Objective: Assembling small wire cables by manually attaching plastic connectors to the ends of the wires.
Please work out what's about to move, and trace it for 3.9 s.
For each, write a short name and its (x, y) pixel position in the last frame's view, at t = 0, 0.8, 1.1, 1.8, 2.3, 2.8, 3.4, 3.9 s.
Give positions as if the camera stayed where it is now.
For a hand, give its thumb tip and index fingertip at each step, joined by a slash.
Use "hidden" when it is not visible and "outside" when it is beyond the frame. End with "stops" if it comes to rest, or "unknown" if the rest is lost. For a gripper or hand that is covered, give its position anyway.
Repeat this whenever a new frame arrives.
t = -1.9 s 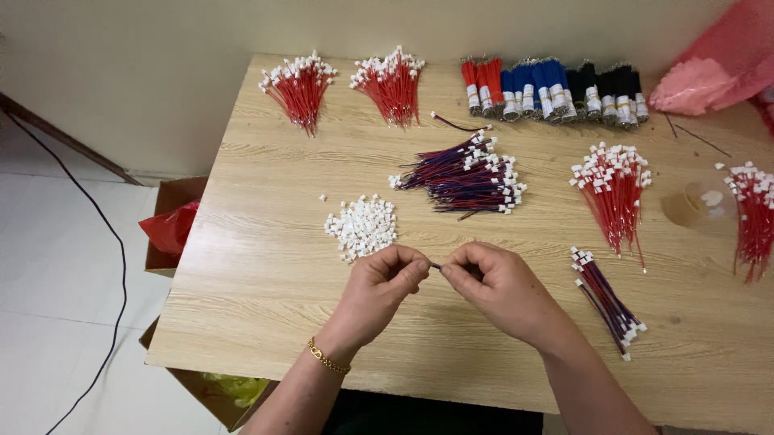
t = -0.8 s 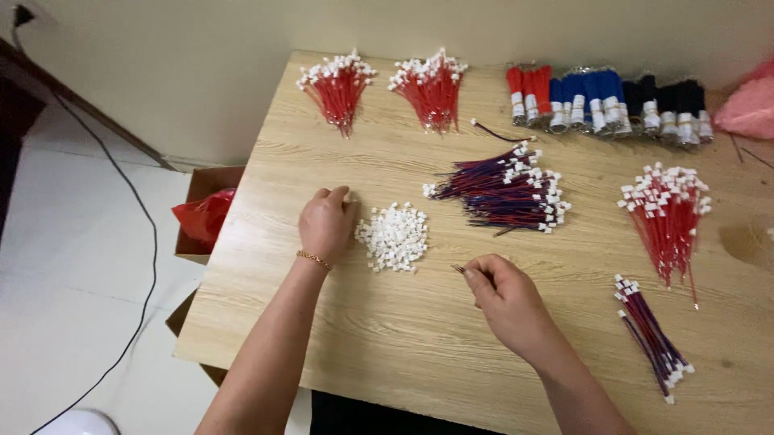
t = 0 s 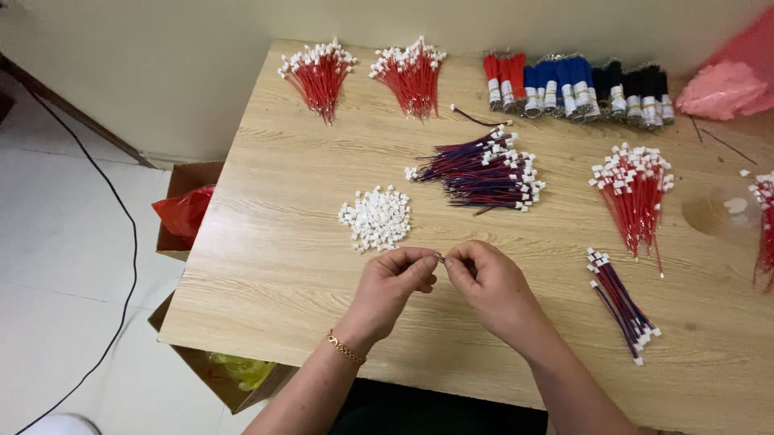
red and blue wire cable: (445, 260) (437, 274) (441, 273) (440, 277) (442, 277) (440, 275) (438, 278) (439, 261)
left hand: (435, 260)/(438, 255) (420, 255)/(423, 247) (421, 262)/(429, 252) (422, 267)/(431, 258) (427, 266)/(433, 258) (432, 266)/(437, 257) (433, 269)/(436, 260) (425, 257)/(431, 250)

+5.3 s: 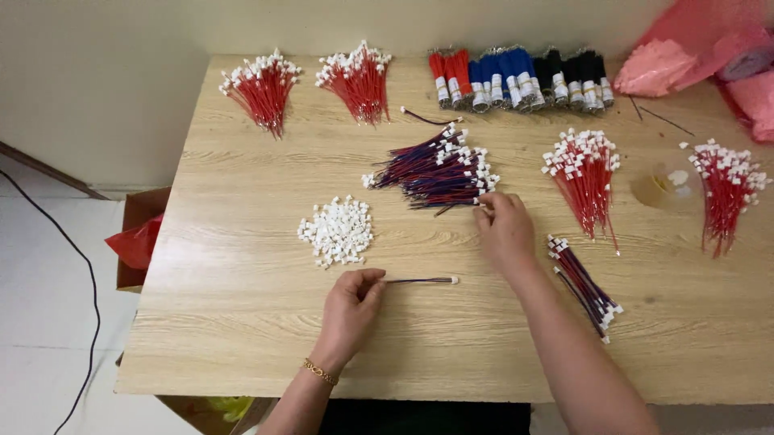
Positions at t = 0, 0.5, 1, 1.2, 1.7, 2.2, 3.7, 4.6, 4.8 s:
red and blue wire cable: (415, 280) (405, 293) stops
red and blue wire cable: (460, 204) (458, 207) (430, 262) (415, 268) (407, 276) (407, 270) (394, 288) (405, 283) (405, 282)
left hand: (382, 287)/(382, 274) (386, 262)/(384, 239) (430, 266)/(439, 260) (405, 273)/(412, 275) (399, 279)/(402, 283) (386, 269)/(400, 275) (385, 284)/(392, 287) (363, 265)/(360, 260) (363, 266)/(360, 260)
right hand: (478, 214)/(481, 201) (475, 213)/(475, 204) (441, 268)/(442, 241) (453, 269)/(456, 232) (414, 275)/(413, 268) (420, 278)/(419, 280) (400, 290)/(401, 291) (410, 291)/(410, 293) (409, 287)/(409, 290)

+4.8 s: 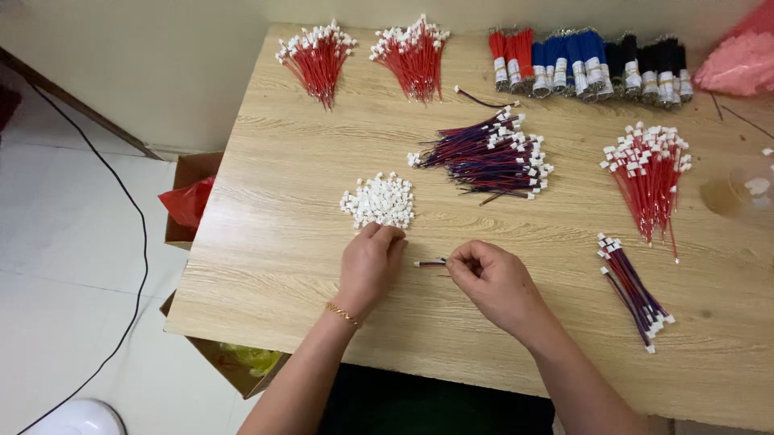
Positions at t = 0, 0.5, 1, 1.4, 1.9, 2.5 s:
left hand: (403, 242)/(401, 235) (428, 264)/(429, 251) (428, 266)/(437, 254) stops

